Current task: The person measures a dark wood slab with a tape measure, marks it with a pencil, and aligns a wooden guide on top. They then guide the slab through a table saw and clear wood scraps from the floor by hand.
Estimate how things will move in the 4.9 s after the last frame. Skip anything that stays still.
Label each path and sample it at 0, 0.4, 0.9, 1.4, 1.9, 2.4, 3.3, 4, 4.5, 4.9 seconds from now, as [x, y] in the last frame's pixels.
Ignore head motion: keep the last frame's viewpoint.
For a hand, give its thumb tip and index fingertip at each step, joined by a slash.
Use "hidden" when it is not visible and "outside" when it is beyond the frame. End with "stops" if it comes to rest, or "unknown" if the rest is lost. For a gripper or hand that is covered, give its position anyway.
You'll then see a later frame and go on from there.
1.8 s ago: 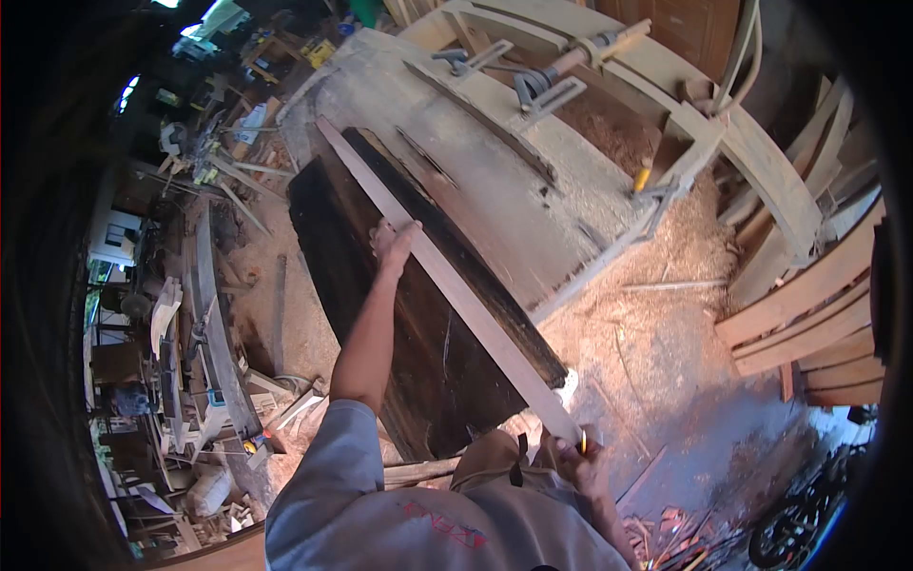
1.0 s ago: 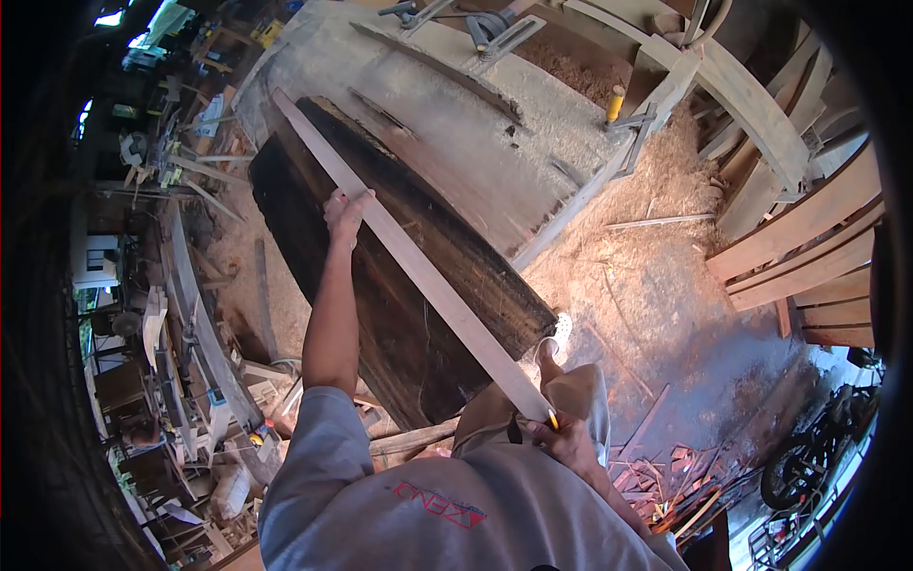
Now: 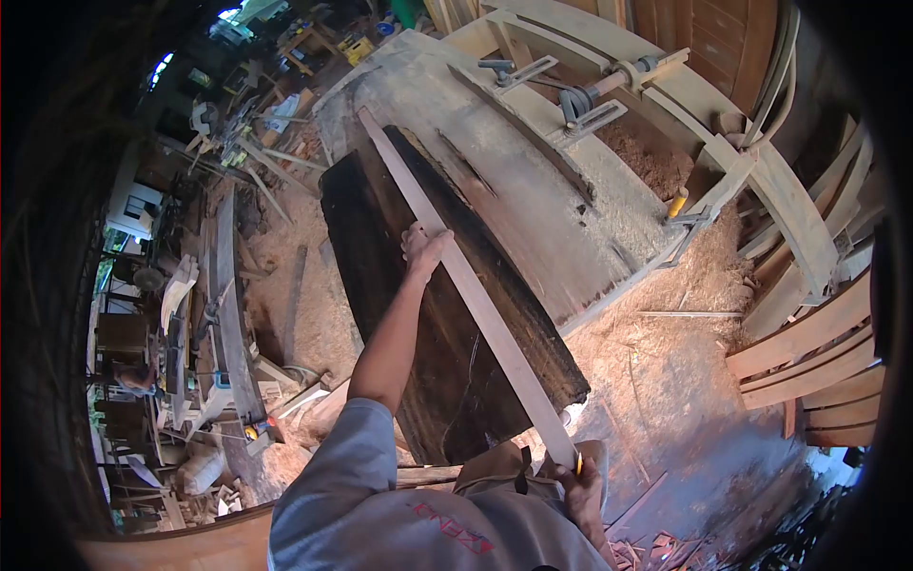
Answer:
long pale wooden straightedge strip: [449, 254] [450, 253] [451, 256] [453, 258] [455, 262] [454, 260] [430, 217] [403, 180] [423, 213] [461, 260]
yellow pencil: [579, 463] [579, 463] [579, 462] [579, 463] [581, 466] [582, 465] [498, 257] [386, 128] [428, 193] [448, 223]
left hand: [446, 234]/[427, 230] [452, 235]/[424, 224] [450, 236]/[424, 225] [453, 234]/[422, 222] [454, 234]/[419, 217] [455, 237]/[424, 220] [460, 268]/[426, 220] [459, 265]/[425, 222] stops
right hand: [560, 471]/[566, 457] [559, 473]/[564, 458] [560, 469]/[564, 462] [558, 469]/[564, 455] [561, 470]/[568, 458] [561, 471]/[571, 457] [517, 274]/[517, 263] [389, 133]/[394, 133] [436, 200]/[439, 201] [623, 494]/[616, 474]

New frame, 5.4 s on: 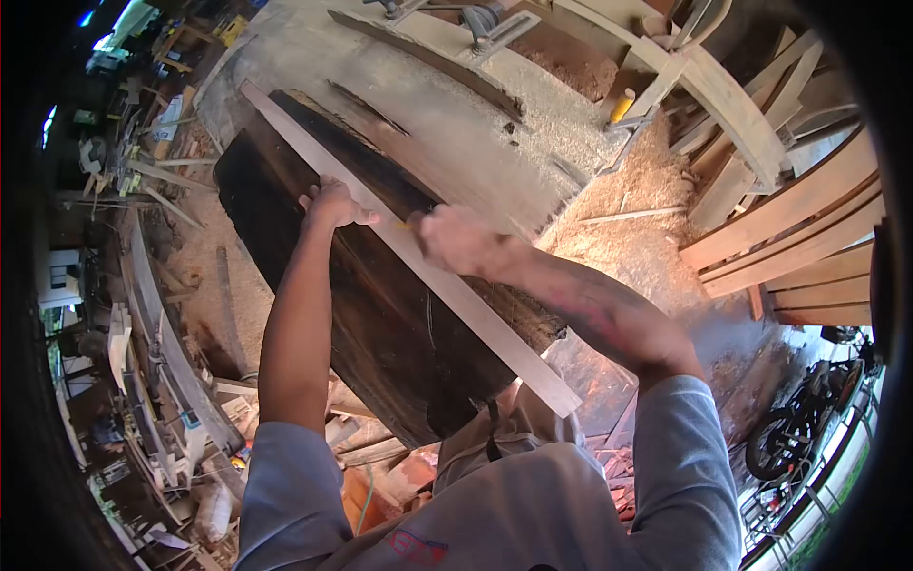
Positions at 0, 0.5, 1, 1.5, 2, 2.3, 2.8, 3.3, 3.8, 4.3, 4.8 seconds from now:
long pale wooden straightedge strip: [382, 223] [382, 220] [389, 221] [367, 204] [362, 201] [359, 194] [341, 176] [338, 175] [306, 224] [240, 346] [224, 475]
yellow pencil: [411, 223] [444, 250] [406, 219] [375, 193] [439, 252] [391, 204] [333, 147] [470, 180] [508, 426] [389, 507] outside
left hand: [377, 226]/[332, 185] [376, 220]/[335, 188] [377, 221]/[339, 189] [378, 227]/[335, 188] [378, 225]/[340, 194] [377, 225]/[334, 189] [379, 226]/[332, 187] [380, 222]/[330, 182] [417, 344]/[385, 327] [330, 466]/[345, 460] [293, 518]/[300, 514]
right hand: [432, 242]/[428, 233] [476, 274]/[475, 262] [598, 395]/[604, 388] [358, 175]/[366, 176] [470, 274]/[461, 261] [564, 380]/[561, 370] [328, 127]/[326, 132] [496, 187]/[490, 166] [513, 431]/[521, 424] [383, 526]/[393, 509] outside

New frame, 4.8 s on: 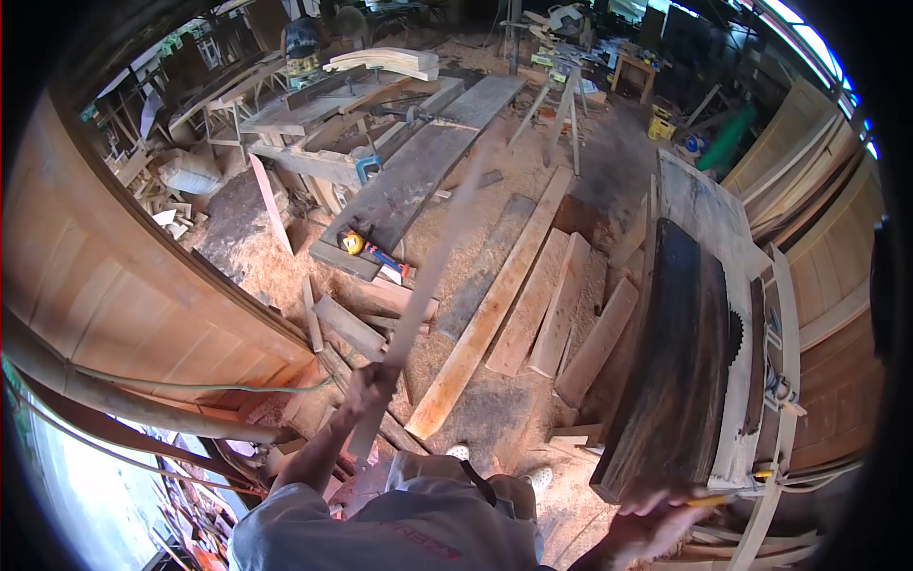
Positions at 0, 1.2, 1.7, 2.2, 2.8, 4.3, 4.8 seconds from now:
long pale wooden straightedge strip: [435, 264] [365, 227] [367, 211] stops
left hand: [394, 376]/[395, 380] [354, 316]/[338, 299] [504, 474]/[503, 464] [577, 467]/[562, 460] [560, 480]/[545, 483] [663, 537]/[645, 525] [526, 480]/[509, 460]

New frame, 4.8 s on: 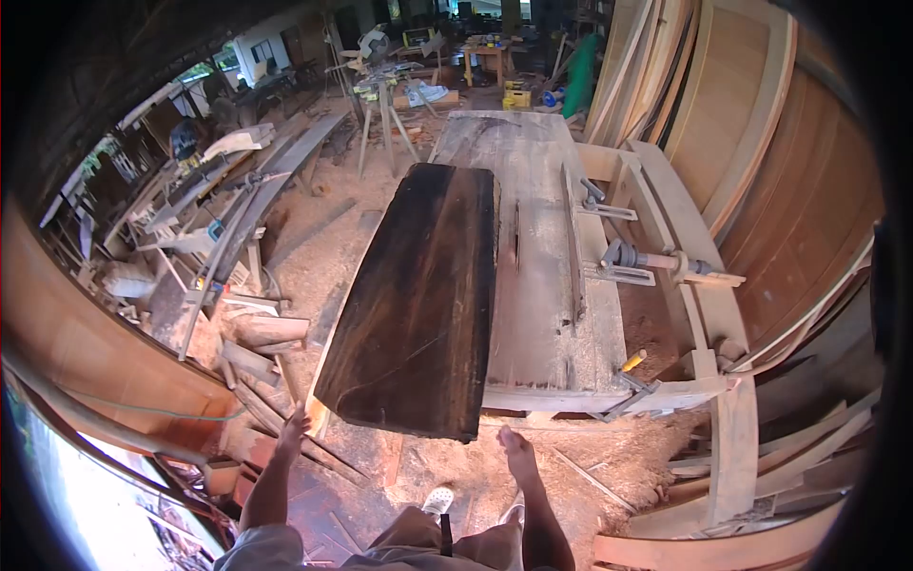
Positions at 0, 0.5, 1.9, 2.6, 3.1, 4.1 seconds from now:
dark wood slab: [424, 285] [424, 290] [429, 452] [441, 439] [444, 426] [448, 407]
left hand: [303, 418]/[304, 409] [329, 386]/[337, 390] [319, 564]/[331, 559] [334, 556]/[346, 555] [338, 546]/[349, 543] [341, 528]/[353, 525]
right hand: [506, 431]/[498, 435] [469, 413]/[479, 424] outside outside outside [519, 562]/[505, 563]

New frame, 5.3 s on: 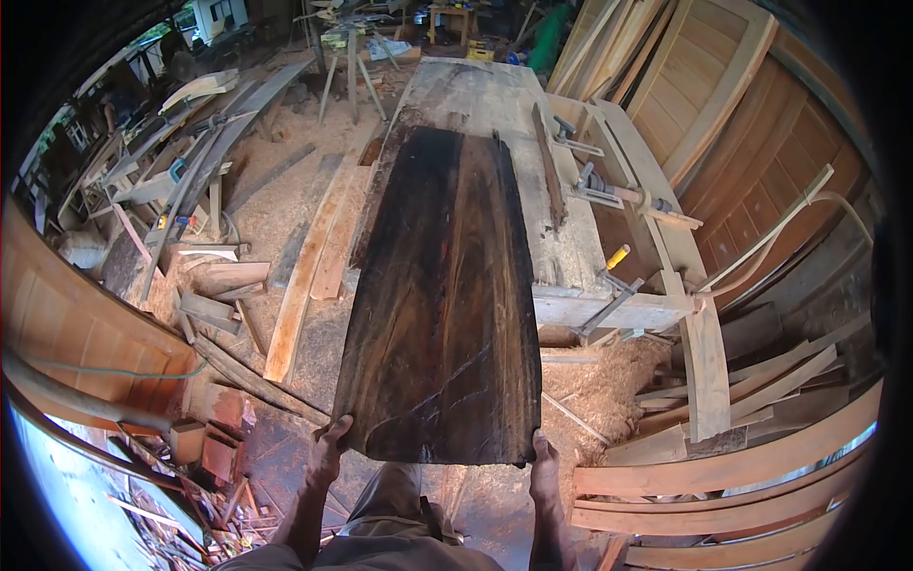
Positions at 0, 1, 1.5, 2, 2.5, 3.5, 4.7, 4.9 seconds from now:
dark wood slab: [447, 283] [455, 309] [452, 297] [451, 287] [451, 276] [448, 279] [449, 270] [446, 268]
left hand: [345, 420]/[354, 419] [357, 460]/[369, 459] [357, 444]/[364, 443] [357, 429]/[365, 428] [356, 412]/[367, 414] [351, 408]/[364, 404] [356, 398]/[363, 392] [356, 393]/[365, 394]
right hand: [540, 434]/[522, 438] [551, 460]/[536, 462] [551, 448]/[536, 449] [554, 432]/[534, 444] [553, 416]/[532, 430] [543, 443]/[541, 427] [544, 428]/[535, 420] [549, 422]/[534, 418]

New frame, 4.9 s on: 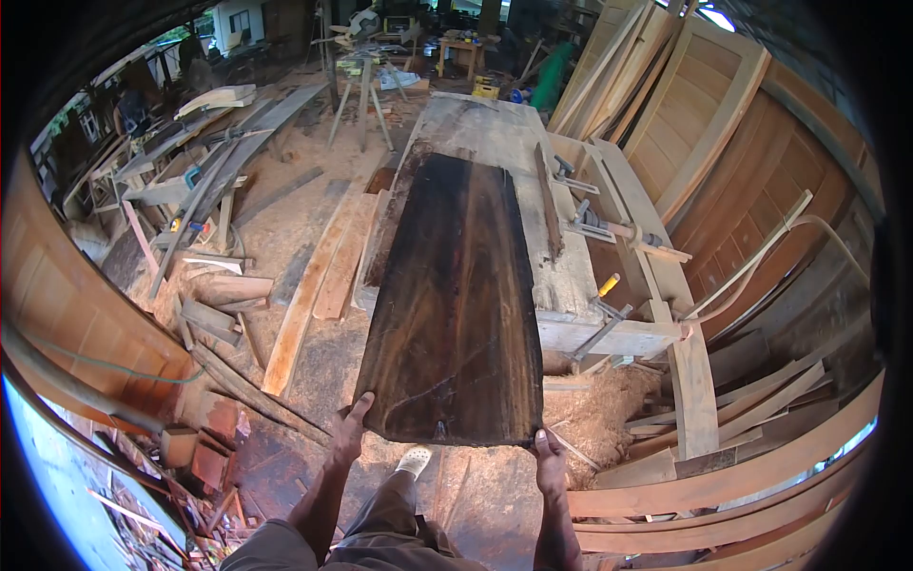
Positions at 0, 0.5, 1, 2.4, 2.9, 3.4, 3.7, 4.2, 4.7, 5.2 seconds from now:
dark wood slab: [456, 288] [457, 296] [453, 330] [452, 320] [452, 305] [453, 288] [454, 289] [459, 282] [457, 276] [458, 269]
left hand: [368, 398]/[374, 401] [369, 411]/[375, 410] [361, 453]/[372, 448] [350, 442]/[358, 443] [353, 422]/[364, 424] [356, 416]/[364, 424] [358, 425]/[365, 429] [363, 406]/[371, 414] [365, 402]/[373, 412] [367, 396]/[373, 407]
right hand: [546, 430]/[531, 428] [543, 428]/[526, 429] [541, 471]/[527, 468] [531, 469]/[520, 463] [530, 450]/[521, 445] [533, 444]/[519, 442] [534, 445]/[523, 446] [539, 432]/[525, 440] [540, 428]/[525, 435] [542, 413]/[529, 426]

